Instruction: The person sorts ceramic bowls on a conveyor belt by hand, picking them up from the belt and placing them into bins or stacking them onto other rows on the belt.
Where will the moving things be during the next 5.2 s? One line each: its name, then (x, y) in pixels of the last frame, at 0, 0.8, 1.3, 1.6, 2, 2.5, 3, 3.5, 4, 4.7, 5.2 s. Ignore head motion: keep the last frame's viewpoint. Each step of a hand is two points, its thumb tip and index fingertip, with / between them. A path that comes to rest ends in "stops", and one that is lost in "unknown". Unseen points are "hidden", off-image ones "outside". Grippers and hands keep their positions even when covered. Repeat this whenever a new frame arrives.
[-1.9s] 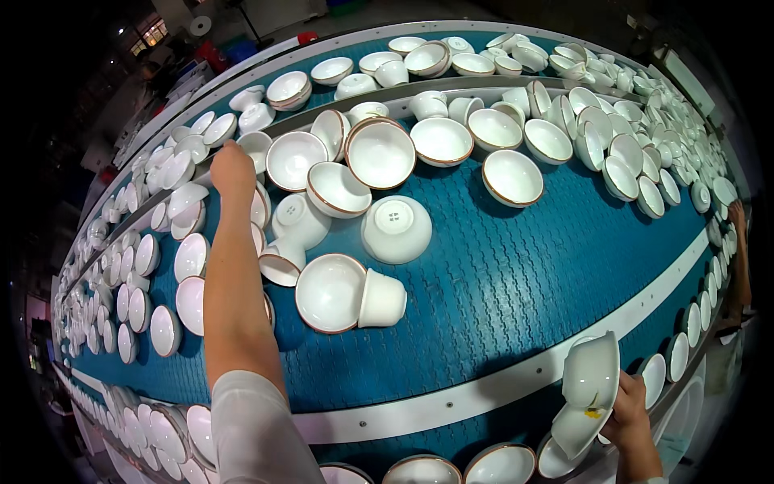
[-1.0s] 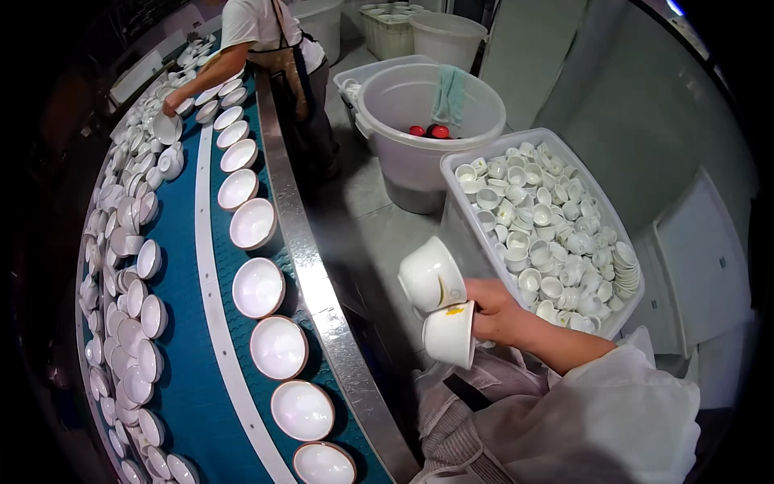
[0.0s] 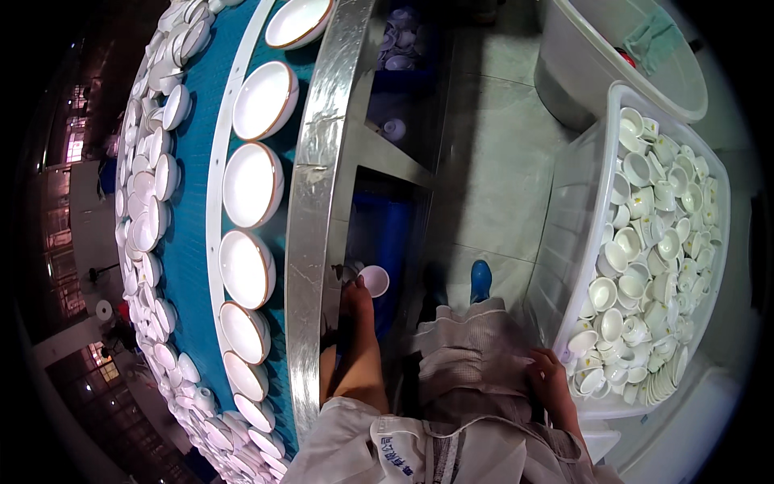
white cup with a yellow flower: (210, 378) (210, 378) (230, 397) (200, 363) (226, 299) (210, 281) (213, 293) (227, 198) (277, 86) hidden hidden
small white dish: hidden hidden (141, 382) (141, 382) (142, 335) (152, 332) (124, 351) hidden hidden hidden hidden
plain white cup: hidden hidden hidden hidden hidden (167, 322) (190, 280) (190, 179) (233, 43) hidden hidden
white bowl with a brown rim: hidden hidden hidden hidden hidden hidden hidden hidden hidden (174, 104) (163, 78)
left hand: (361, 274)/(357, 283) (218, 407)/(217, 400) (218, 403)/(221, 407) (203, 406)/(197, 409) (156, 327)/(147, 322) (169, 331)/(170, 334) (144, 320)/(161, 328) (126, 184)/(145, 178) (160, 155)/(160, 152) (193, 106)/(190, 113) (211, 29)/(184, 40)
right hand: (530, 368)/(531, 353) (608, 245)/(612, 234) (426, 277)/(409, 251) (189, 413)/(174, 381) (181, 349)/(177, 318) (168, 320)/(152, 314) (165, 309)/(158, 324) (167, 197)/(150, 204) (206, 73)/(182, 60) (688, 116)/(693, 124) outside

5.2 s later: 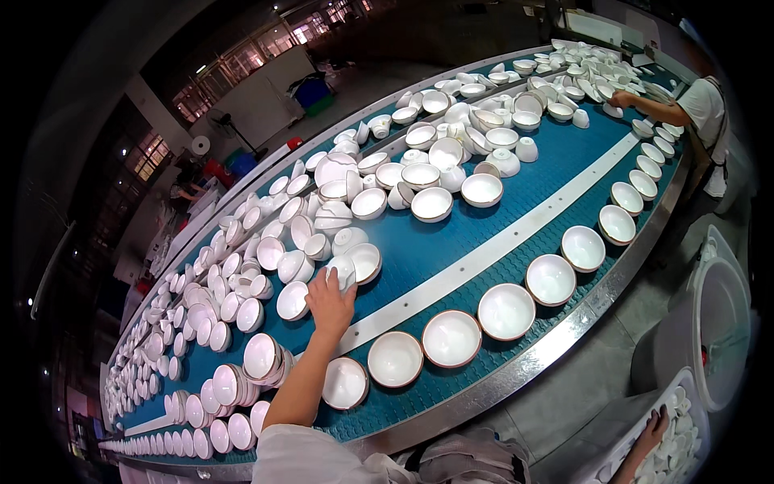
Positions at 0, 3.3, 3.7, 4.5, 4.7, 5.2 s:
white plate with a brown rim: hidden (585, 147) (642, 119) hidden hidden hidden
left hand: (353, 288)/(333, 270) (521, 126)/(517, 125) (563, 130)/(560, 130) (622, 136)/(620, 135) (643, 169)/(642, 165) (651, 191)/(649, 189)
right hand: (656, 417)/(663, 408) (600, 155)/(593, 149) (646, 127)/(645, 126) (596, 90)/(594, 89) (582, 92)/(579, 90) (552, 91)/(541, 75)

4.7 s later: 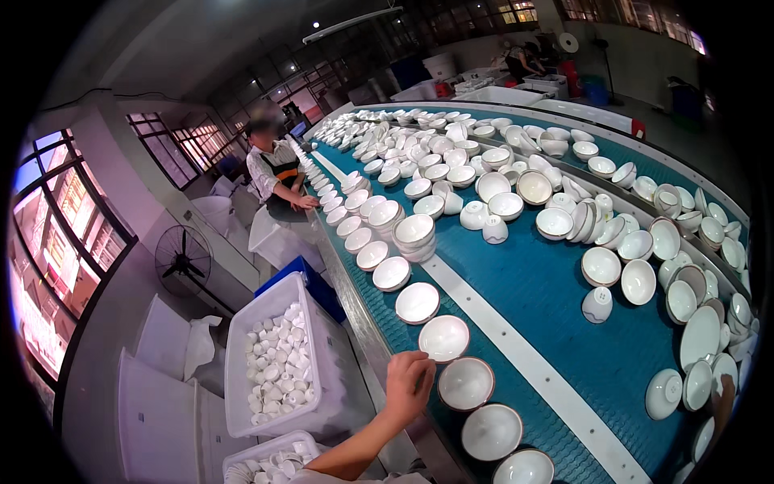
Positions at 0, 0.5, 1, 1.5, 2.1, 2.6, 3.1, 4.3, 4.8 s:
white plate with a gray wavy pattern: (700, 338) (693, 318) (675, 306) (659, 283) (679, 286) (709, 358) hidden hidden hidden
left hand: (434, 375)/(433, 367) (424, 400)/(417, 386) (421, 400)/(418, 385) (412, 396)/(413, 384) (423, 405)/(422, 397) (469, 439)/(469, 433) outside/(569, 481) outside outside
right hand: (716, 383)/(720, 376) (700, 321)/(715, 289) (698, 287)/(702, 294) (666, 293)/(668, 276) (699, 289)/(695, 283) (721, 354)/(713, 351) unknown

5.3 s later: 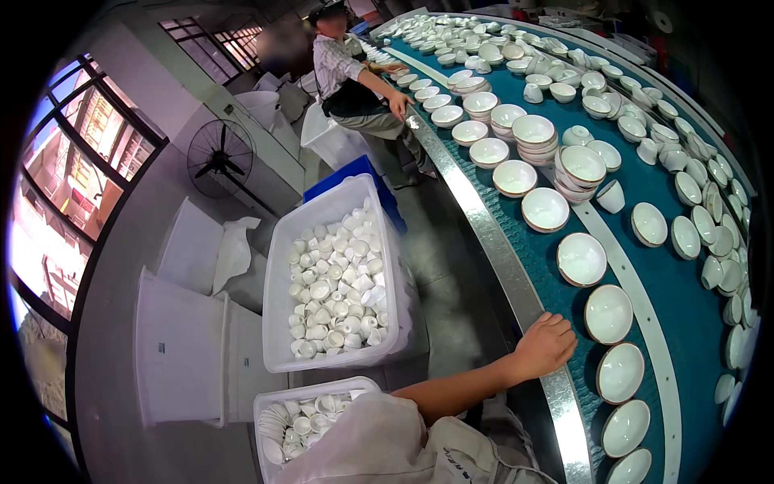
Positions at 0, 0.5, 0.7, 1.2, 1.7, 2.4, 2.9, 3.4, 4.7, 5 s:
stack of brown-rimmed white bowls: (579, 172) (579, 172) (579, 172) (579, 172) (579, 172) (579, 172) (579, 172) (579, 172) (657, 379) (680, 448)
left hand: (573, 343)/(565, 343) (573, 345)/(565, 345) (575, 344)/(566, 344) (568, 347)/(560, 351) (582, 378)/(573, 382) (602, 425)/(592, 428) (610, 453)/(600, 456) (609, 476)/(602, 478) (664, 411)/(671, 397) (623, 448)/(630, 440)

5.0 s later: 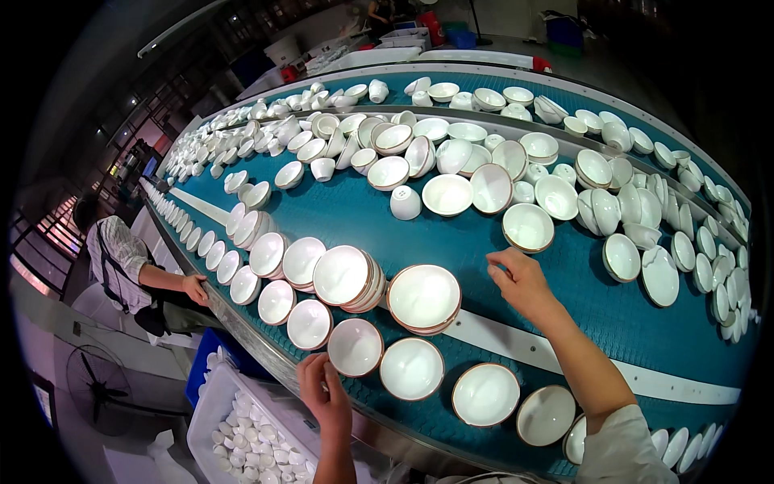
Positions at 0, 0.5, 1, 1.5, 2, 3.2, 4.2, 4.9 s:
white plate with a gray wavy pattern: (659, 276) (659, 276) (659, 276) (659, 276) (659, 276) (659, 276) (659, 276) (584, 239)
left hand: (326, 369)/(325, 359) (354, 410)/(337, 397) (404, 442)/(395, 426) (334, 419)/(325, 408) (351, 444)/(347, 446) (489, 430)/(482, 434) (524, 434)/(519, 438) (578, 258)/(569, 252)
right hand: (486, 271)/(486, 261) (492, 273)/(486, 263) (497, 451)/(488, 442) outside outside (619, 477)/(624, 470) (635, 471)/(639, 463) (652, 464)/(652, 457)

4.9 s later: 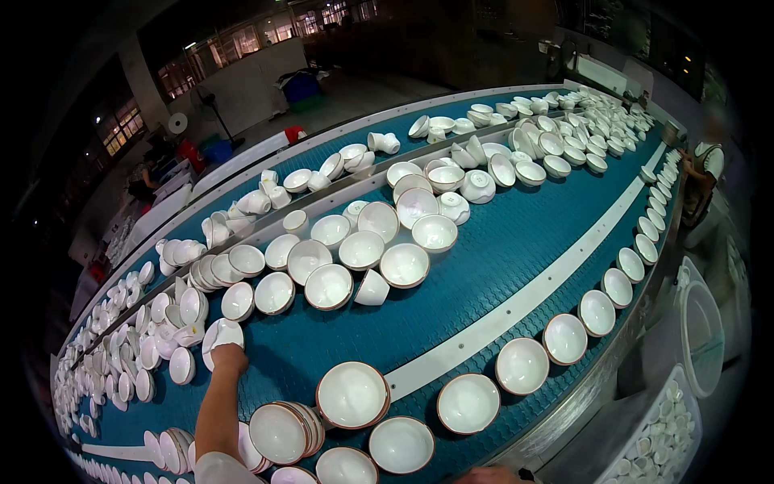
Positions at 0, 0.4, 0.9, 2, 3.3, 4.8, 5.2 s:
white plate with a gray wavy pattern: (223, 344) (214, 319) (603, 327) (646, 194) (635, 159) stops
small white bowl with a brown rim: hidden hidden hidden hidden (554, 183) (641, 149) (641, 149)
left hand: (242, 356)/(235, 355) (202, 323)/(199, 333) (635, 340)/(642, 323) (479, 144)/(470, 150) (562, 190)/(555, 196) (642, 142)/(634, 141) (642, 143)/(631, 140)
right hand: outside (487, 482)/(474, 476) (665, 325)/(634, 320) (662, 175)/(657, 177) (621, 154)/(618, 157) (725, 289)/(726, 291) (733, 304)/(732, 307)

